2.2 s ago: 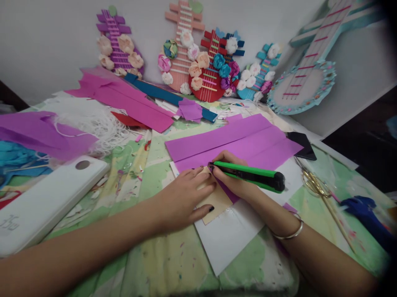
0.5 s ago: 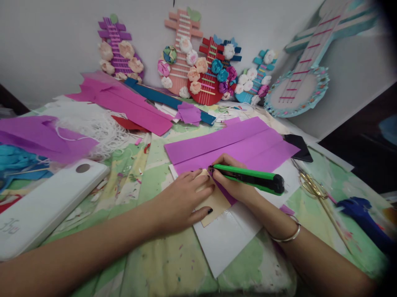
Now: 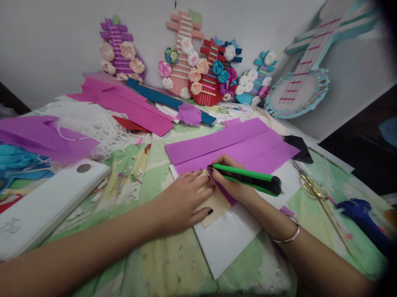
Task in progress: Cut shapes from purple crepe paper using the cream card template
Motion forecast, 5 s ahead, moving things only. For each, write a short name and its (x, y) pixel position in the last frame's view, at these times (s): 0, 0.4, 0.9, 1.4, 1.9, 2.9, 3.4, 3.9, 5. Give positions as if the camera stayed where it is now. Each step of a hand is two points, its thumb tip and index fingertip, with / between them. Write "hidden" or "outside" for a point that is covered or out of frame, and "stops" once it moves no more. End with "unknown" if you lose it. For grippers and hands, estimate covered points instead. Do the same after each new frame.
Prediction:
green and black utility knife: (246, 177) (247, 177) (246, 178) (246, 182) (248, 182) (248, 190) (248, 191) (249, 193) (251, 196)
right hand: (214, 170)/(214, 169) (214, 171)/(213, 169) (213, 170)/(213, 168) (214, 174)/(214, 172) (217, 176)/(212, 166) (220, 184)/(213, 175) (218, 185)/(214, 177) stops

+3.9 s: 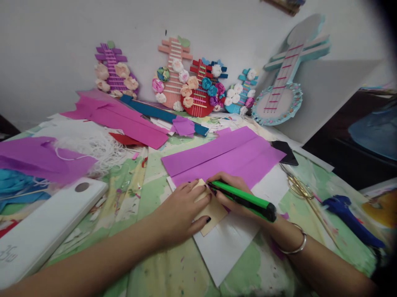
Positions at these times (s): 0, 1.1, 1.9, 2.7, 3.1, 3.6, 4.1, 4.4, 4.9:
green and black utility knife: (242, 198) (244, 201) (247, 204) (250, 209) (251, 210) (251, 211) (256, 213) (256, 213) (258, 218)
right hand: (214, 192)/(209, 185) (216, 194)/(210, 187) (221, 195)/(213, 188) (223, 198)/(215, 191) (224, 199)/(215, 192) (225, 202)/(216, 194) (227, 204)/(218, 196) stops

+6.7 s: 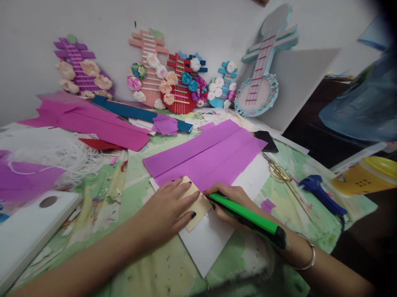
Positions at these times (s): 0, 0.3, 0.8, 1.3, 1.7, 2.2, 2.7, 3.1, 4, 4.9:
green and black utility knife: (246, 216) (246, 215) (249, 220) (251, 223) (253, 225) (256, 221) (250, 216) (253, 222) (253, 222) (258, 230)
right hand: (216, 206)/(206, 199) (214, 207)/(207, 202) (217, 209)/(210, 205) (220, 213)/(211, 207) (220, 215)/(214, 211) (223, 212)/(214, 202) (219, 210)/(210, 199) (220, 213)/(212, 203) (220, 214)/(212, 203) (222, 218)/(213, 205)

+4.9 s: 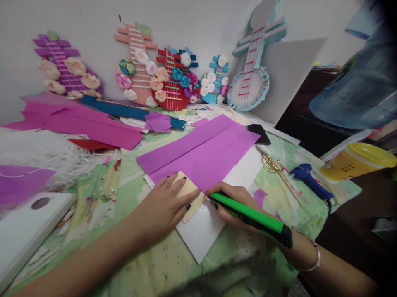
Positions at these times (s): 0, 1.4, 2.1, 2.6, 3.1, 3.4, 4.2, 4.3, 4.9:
green and black utility knife: (250, 217) (255, 222) (259, 223) (247, 163) (183, 148) (189, 150) (183, 152) stops
left hand: (184, 204)/(200, 191) (184, 205)/(200, 192) (184, 204)/(200, 192) (182, 207)/(199, 190) (189, 210)/(197, 186) (189, 205)/(194, 185) stops
right hand: (216, 209)/(207, 197) (222, 213)/(213, 204) (227, 212)/(215, 204) (213, 168)/(209, 157) (170, 156)/(161, 155) (171, 161)/(164, 152) (174, 159)/(171, 162) (174, 159)/(171, 161) (174, 164)/(169, 164)

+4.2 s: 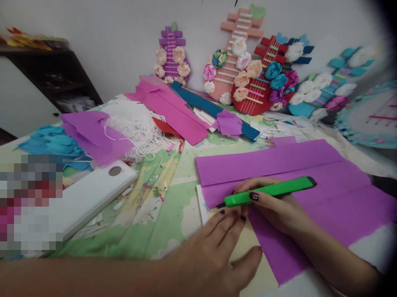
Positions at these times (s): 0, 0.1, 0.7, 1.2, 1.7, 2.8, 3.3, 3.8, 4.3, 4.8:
right hand: (250, 194)/(240, 191) (249, 193)/(239, 190) (246, 199)/(237, 193) (243, 201)/(236, 196) (245, 200)/(236, 194) (247, 197)/(239, 193) (246, 199)/(236, 193) (249, 197)/(239, 192) stops

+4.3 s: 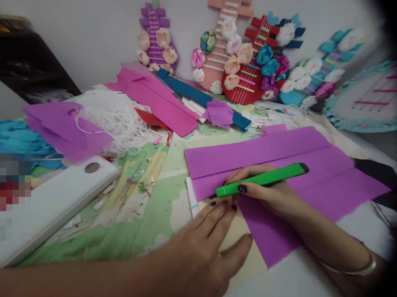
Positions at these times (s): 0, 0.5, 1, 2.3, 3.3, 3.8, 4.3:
green and black utility knife: (261, 180) (262, 180) (265, 179) (270, 177) (273, 175) (276, 175) (276, 175)
right hand: (239, 187)/(230, 182) (240, 186)/(232, 182) (242, 186)/(234, 182) (246, 183)/(239, 179) (251, 182)/(243, 178) stops

